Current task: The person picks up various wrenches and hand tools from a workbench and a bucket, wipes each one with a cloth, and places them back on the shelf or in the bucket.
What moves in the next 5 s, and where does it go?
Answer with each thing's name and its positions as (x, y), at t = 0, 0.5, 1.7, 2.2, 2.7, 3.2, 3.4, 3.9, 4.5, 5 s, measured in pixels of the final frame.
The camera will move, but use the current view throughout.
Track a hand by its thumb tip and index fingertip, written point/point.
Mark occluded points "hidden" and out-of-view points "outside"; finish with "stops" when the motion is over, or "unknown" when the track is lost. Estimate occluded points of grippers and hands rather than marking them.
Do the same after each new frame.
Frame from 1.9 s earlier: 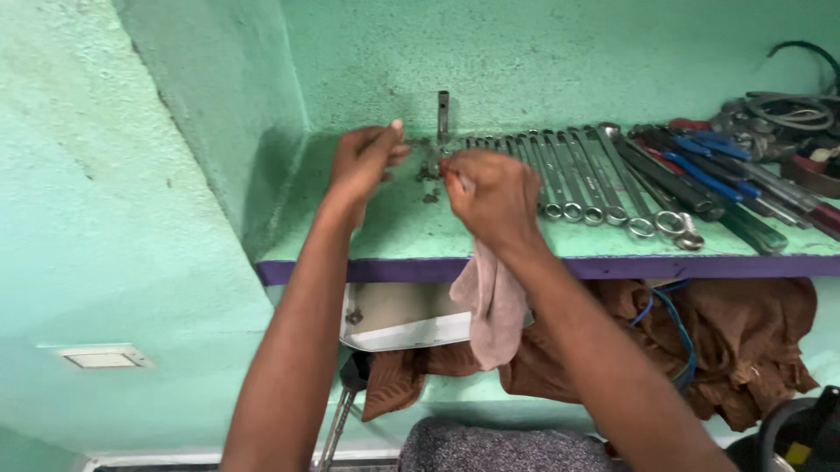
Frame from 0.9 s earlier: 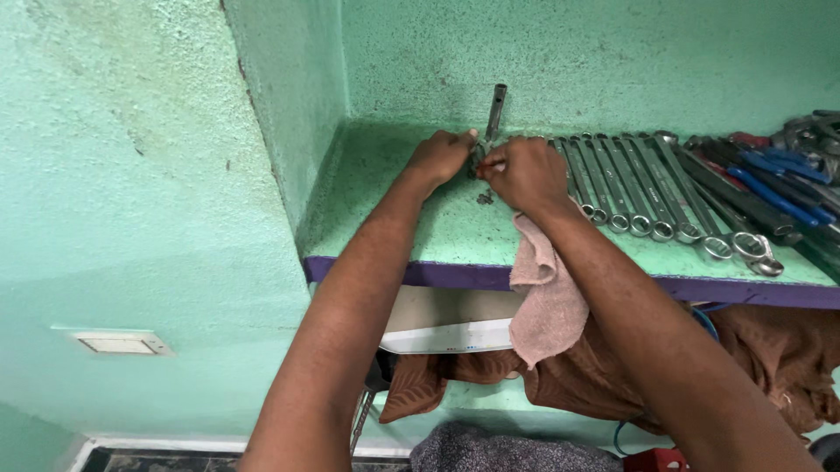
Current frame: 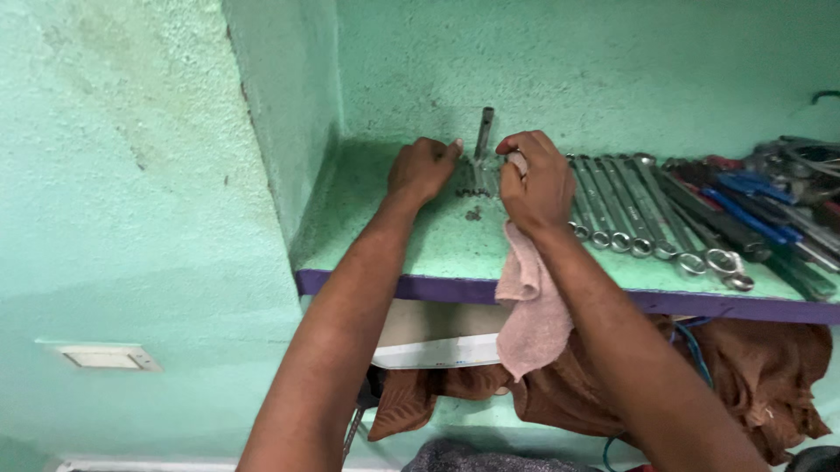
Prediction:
pink cloth: (530, 304) (577, 290) outside outside stops
left hand: (460, 142)/(448, 165) (594, 310)/(597, 286) (822, 420)/(829, 339) outside outside outside outside outside outside outside
right hand: (513, 164)/(504, 152) (662, 253)/(640, 209) outside outside outside outside outside outside outside outside

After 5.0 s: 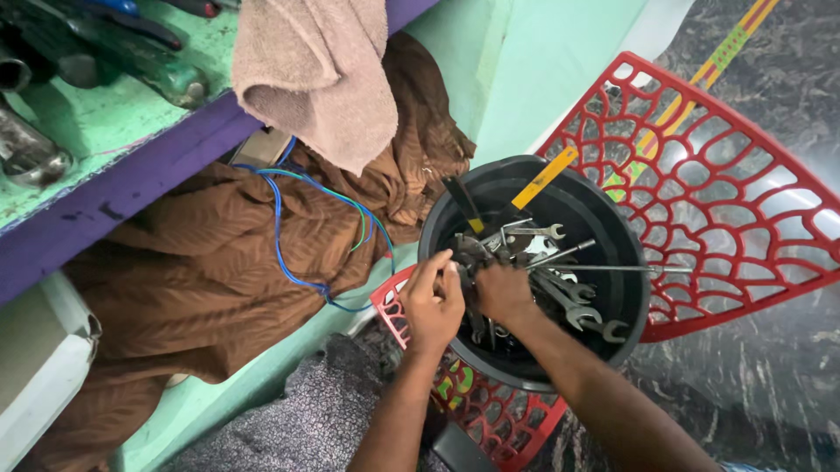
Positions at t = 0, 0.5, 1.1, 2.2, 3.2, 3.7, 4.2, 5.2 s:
double open-end steel wrench: hidden hidden hidden (500, 283) (500, 283) hidden hidden (509, 229)
right hand: (472, 296)/(486, 285) (470, 290)/(482, 268) (523, 261)/(532, 240) (544, 208)/(545, 209) (543, 236)/(537, 229) (470, 299)/(478, 283) (462, 292)/(477, 289) (498, 233)/(514, 227)

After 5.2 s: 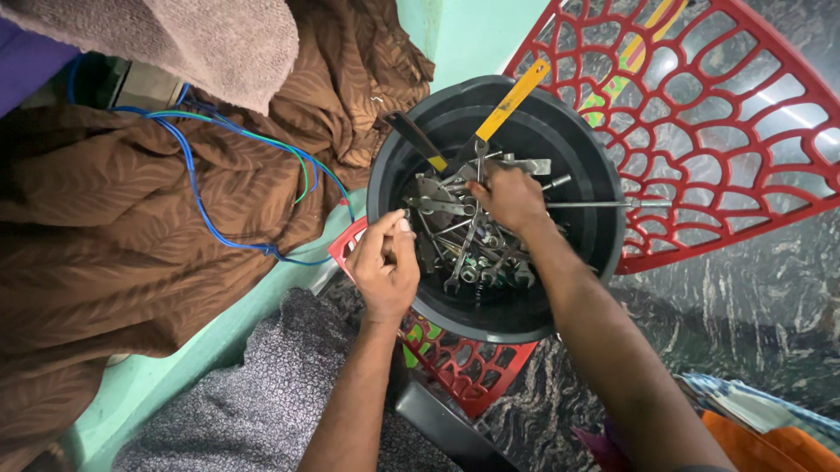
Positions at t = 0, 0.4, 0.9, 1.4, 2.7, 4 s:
double open-end steel wrench: (478, 184) (479, 187) (483, 208) stops
left hand: (403, 224)/(400, 212) (406, 223)/(402, 212) (409, 224)/(405, 212) (416, 222)/(414, 212) stops
right hand: (468, 186)/(486, 178) (467, 191)/(478, 173) (540, 182)/(535, 176) (527, 268)/(543, 232) (538, 242)/(527, 220) (509, 249)/(507, 248)

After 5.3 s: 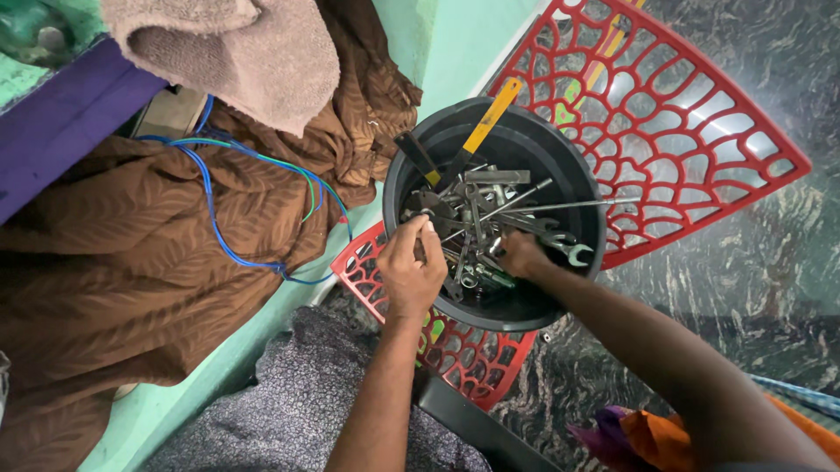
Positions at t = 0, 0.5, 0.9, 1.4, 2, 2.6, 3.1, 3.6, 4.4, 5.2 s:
black-handled scraper: (419, 159) (419, 159) (419, 159) (419, 159) (419, 159) (419, 159) (419, 159) (419, 159) (440, 122) (463, 108)
left hand: (426, 224)/(425, 215) (425, 223)/(423, 216) (424, 222)/(424, 215) (425, 221)/(423, 214) (419, 229)/(418, 220) (414, 233)/(412, 223) (414, 235)/(412, 225) (416, 232)/(414, 223) (412, 227)/(411, 219) (443, 231)/(433, 213)
right hand: (498, 257)/(500, 250) (521, 262)/(526, 252) (542, 256)/(534, 250) (492, 239)/(489, 245) (475, 243)/(488, 224) (487, 291)/(491, 267) (488, 292)/(493, 266) (476, 298)/(477, 273) (422, 206)/(429, 223) (443, 231)/(425, 220)

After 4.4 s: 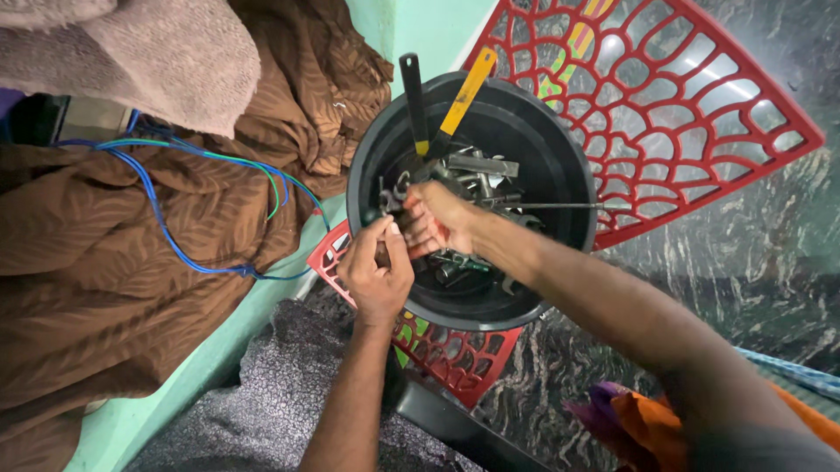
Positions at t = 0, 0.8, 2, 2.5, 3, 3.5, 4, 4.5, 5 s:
black-handled scraper: (415, 105) (443, 95) stops
left hand: (390, 225)/(388, 216) (425, 225)/(413, 205) (434, 228)/(421, 240) (428, 224)/(420, 231) (401, 222)/(386, 201) (400, 221)/(381, 198) (401, 223)/(383, 199) (401, 225)/(385, 202) (411, 240)/(406, 231)
right hand: (405, 196)/(413, 214) (430, 221)/(410, 209) (496, 270)/(497, 252) (526, 264)/(517, 253) (491, 242)/(483, 237) (467, 254)/(469, 252) (460, 251)/(463, 251) (477, 269)/(488, 272) (488, 215)/(483, 222)

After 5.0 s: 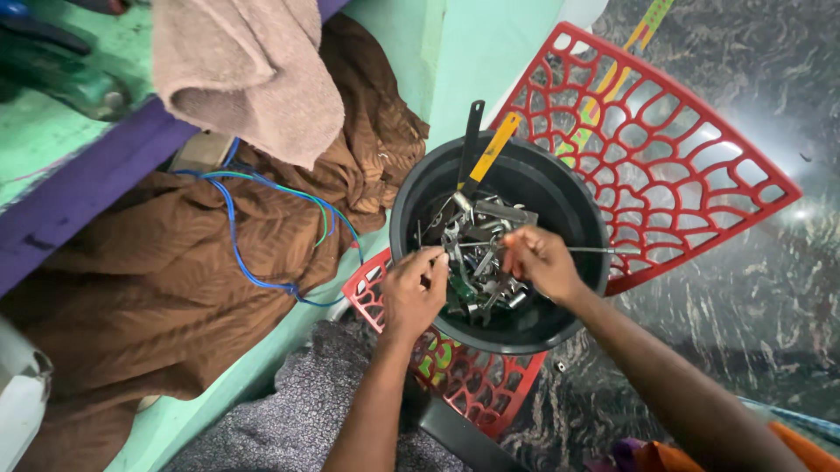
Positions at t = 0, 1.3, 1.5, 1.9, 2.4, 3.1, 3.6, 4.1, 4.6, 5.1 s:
pink cloth: (247, 76) (251, 57) (380, 99) (397, 349) (204, 373) (272, 382) (251, 402) (272, 345) (202, 423) (149, 463)
shiny open-end wrench: (488, 260) (114, 468) outside outside outside outside outside outside outside outside
left hand: (442, 255)/(438, 247) outside/(143, 459) outside outside/(133, 453) outside outside outside outside outside outside
right hand: (507, 242)/(502, 249) (210, 47)/(213, 58) (496, 52)/(451, 55) (332, 263)/(332, 261) outside (145, 460)/(137, 436) (80, 463)/(85, 433) (203, 340)/(186, 341) outside/(61, 456) outside

